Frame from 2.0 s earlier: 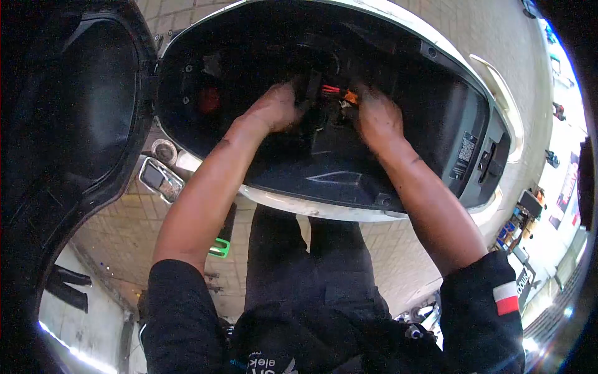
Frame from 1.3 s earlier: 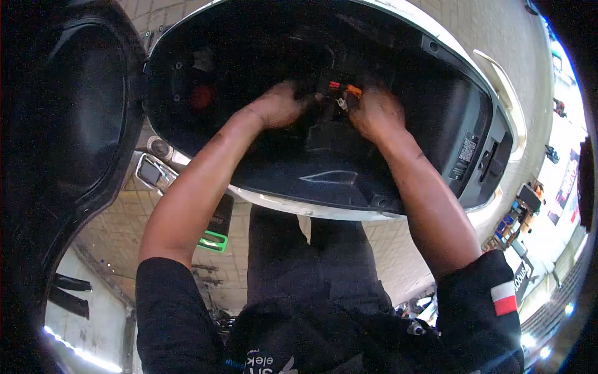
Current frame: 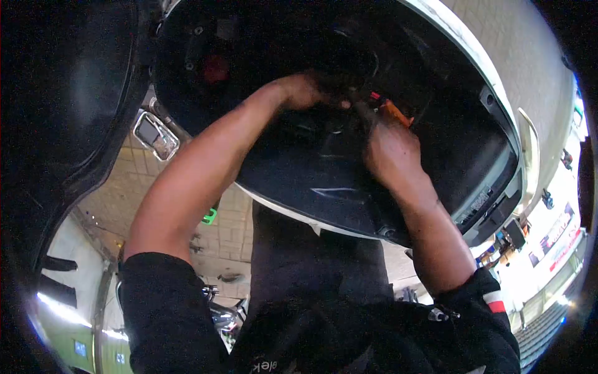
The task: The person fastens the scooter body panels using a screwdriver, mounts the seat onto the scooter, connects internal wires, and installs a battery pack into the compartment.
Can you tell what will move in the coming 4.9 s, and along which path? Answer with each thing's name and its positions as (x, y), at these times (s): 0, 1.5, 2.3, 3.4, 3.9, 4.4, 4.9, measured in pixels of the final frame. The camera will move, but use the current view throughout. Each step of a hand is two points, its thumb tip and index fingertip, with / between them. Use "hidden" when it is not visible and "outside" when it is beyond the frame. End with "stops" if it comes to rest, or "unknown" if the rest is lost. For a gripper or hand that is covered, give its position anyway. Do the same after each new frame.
black battery connector with red wires: (356, 92) (354, 92) (354, 86) (352, 87) (335, 107) hidden hidden
left hand: (347, 107)/(350, 89) (322, 86)/(322, 78) (342, 101)/(342, 90) (322, 129)/(320, 95) (218, 220)/(219, 214) (244, 218)/(242, 209) (226, 194)/(233, 188)
right hand: (375, 133)/(354, 94) (364, 149)/(355, 110) (373, 146)/(361, 99) (372, 138)/(365, 102) (367, 144)/(372, 125) (222, 241)/(220, 228) (173, 162)/(174, 156)

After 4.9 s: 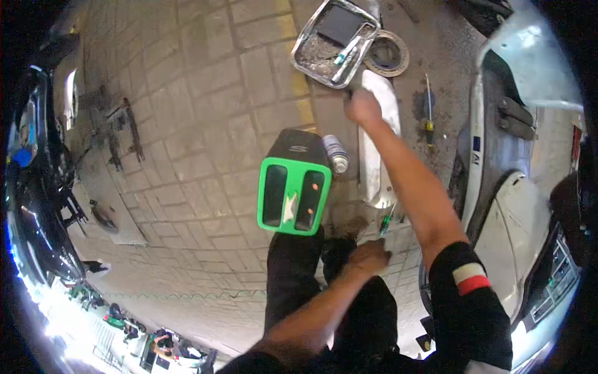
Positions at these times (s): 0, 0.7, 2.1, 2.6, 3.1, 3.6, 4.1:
long green-handled screwdriver: (389, 217) (389, 217) (389, 217) (389, 217) (389, 217) (392, 214) (383, 330)
left hand: (390, 251)/(382, 244) (416, 224)/(415, 229) (339, 150)/(334, 138) (353, 149)/(344, 145) (359, 202)/(359, 197) (362, 228)/(361, 228) (340, 247)/(342, 247)
right hand: (349, 103)/(353, 98) (341, 58)/(342, 56) (336, 86)/(336, 83) (353, 87)/(355, 83) (371, 236)/(371, 228) (379, 230)/(388, 228) (377, 347)/(382, 333)

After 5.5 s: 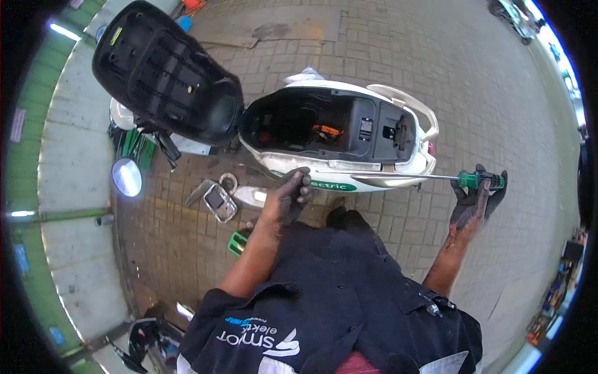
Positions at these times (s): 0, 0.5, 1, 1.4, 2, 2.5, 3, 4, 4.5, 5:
long green-handled screwdriver: (437, 178) (411, 133) (370, 107) (327, 112) (361, 121) (382, 97) (369, 88) (391, 96) (396, 97) (391, 95)
small dark screw: hidden (304, 155) (284, 131) (264, 112) (323, 142) (412, 89) (399, 76) (406, 96) (407, 101) (397, 96)
left hand: (296, 174)/(306, 169) (294, 153)/(303, 150) (279, 130)/(284, 131) (258, 108)/(266, 111) (266, 117)/(262, 119) (289, 123)/(289, 123) (314, 129)/(315, 130) (309, 126)/(306, 127) (309, 129)/(307, 129) (306, 135)/(303, 136)
right hand: (489, 181)/(502, 172) (474, 125)/(486, 116) (438, 107)/(460, 109) (388, 129)/(403, 130) (400, 132)/(396, 127) (413, 116)/(402, 114) (398, 104)/(389, 102) (419, 105)/(409, 103) (424, 104)/(415, 102) (419, 101)/(409, 99)

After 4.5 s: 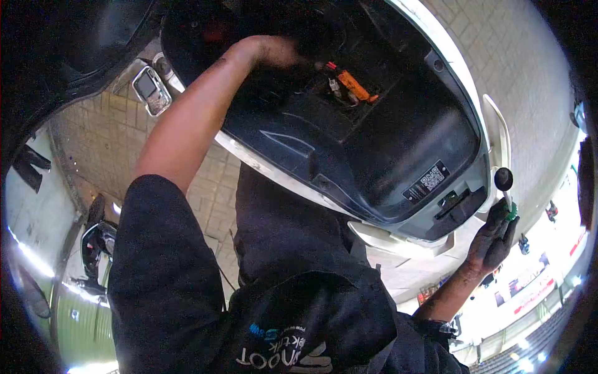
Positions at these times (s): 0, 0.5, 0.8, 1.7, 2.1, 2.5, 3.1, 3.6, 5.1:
long green-handled screwdriver: (508, 200) (509, 191) (507, 193) (511, 194) (515, 169) (498, 178) (486, 207) (446, 170) (441, 131)
black battery connector with red wires: (318, 60) (316, 62) (323, 57) (324, 58) (325, 61) (334, 63) (328, 59) (329, 62) (331, 63)
small dark screw: (504, 179) (503, 157) (497, 163) (496, 170) (493, 122) (495, 145) (496, 177) (381, 82) (343, 59)
left hand: (314, 68)/(307, 53) (301, 72)/(293, 65) (308, 64)/(303, 58) (308, 64)/(306, 55) (307, 72)/(312, 58) (296, 61)/(298, 62) (339, 48)/(338, 60) (321, 73)/(321, 62) (315, 77)/(318, 70)
right hand: (511, 221)/(509, 203) (513, 218)/(510, 200) (514, 221)/(513, 203) (521, 217)/(520, 202) (528, 208)/(525, 192) (509, 210)/(505, 194) (480, 232)/(478, 212) (476, 234)/(476, 217) (489, 187)/(505, 197)

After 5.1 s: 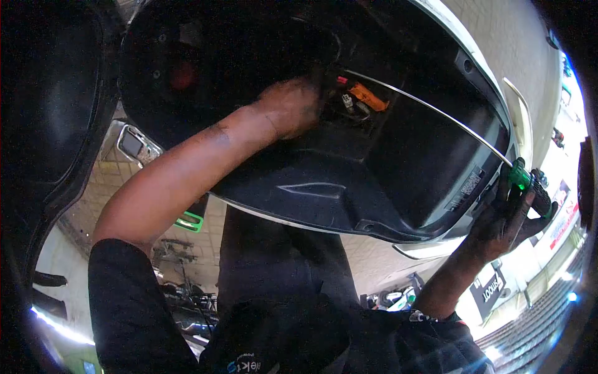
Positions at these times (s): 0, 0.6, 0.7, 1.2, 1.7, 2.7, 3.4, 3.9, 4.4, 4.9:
long green-handled screwdriver: (472, 134) (496, 127) (486, 112) (490, 153) (468, 168) (474, 101) (505, 153) (502, 257) (533, 316) (542, 240)
left hand: (317, 101)/(315, 90) (307, 110)/(310, 104) (302, 106)/(308, 100) (299, 103)/(305, 101) (297, 103)/(303, 96) (293, 92)/(306, 86) (326, 104)/(313, 89) (322, 89)/(322, 78) (325, 89)/(318, 89) (321, 95)/(313, 88)

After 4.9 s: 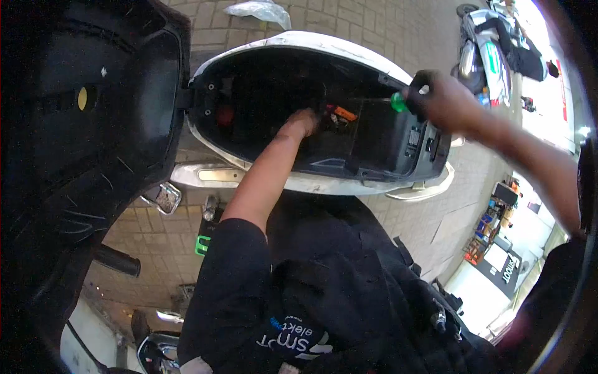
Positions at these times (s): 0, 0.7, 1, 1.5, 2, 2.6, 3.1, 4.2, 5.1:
long green-handled screwdriver: (386, 100) (394, 107) (406, 110) (418, 202) (434, 214) (439, 221) (435, 220) (457, 172) (418, 150)
left hand: (321, 114)/(314, 113) (323, 112)/(315, 112) (315, 109)/(306, 105) (318, 130)/(325, 126) (326, 125)/(340, 121) (323, 123)/(338, 118) (307, 121)/(325, 123) (347, 110)/(362, 118) (327, 144)/(311, 115)
right hand: (412, 99)/(411, 93) (422, 116)/(409, 100) (425, 114)/(419, 99) (449, 241)/(450, 226) (459, 250)/(465, 234) (462, 259)/(470, 241) (464, 256)/(472, 238) (491, 193)/(494, 183) (457, 164)/(467, 159)

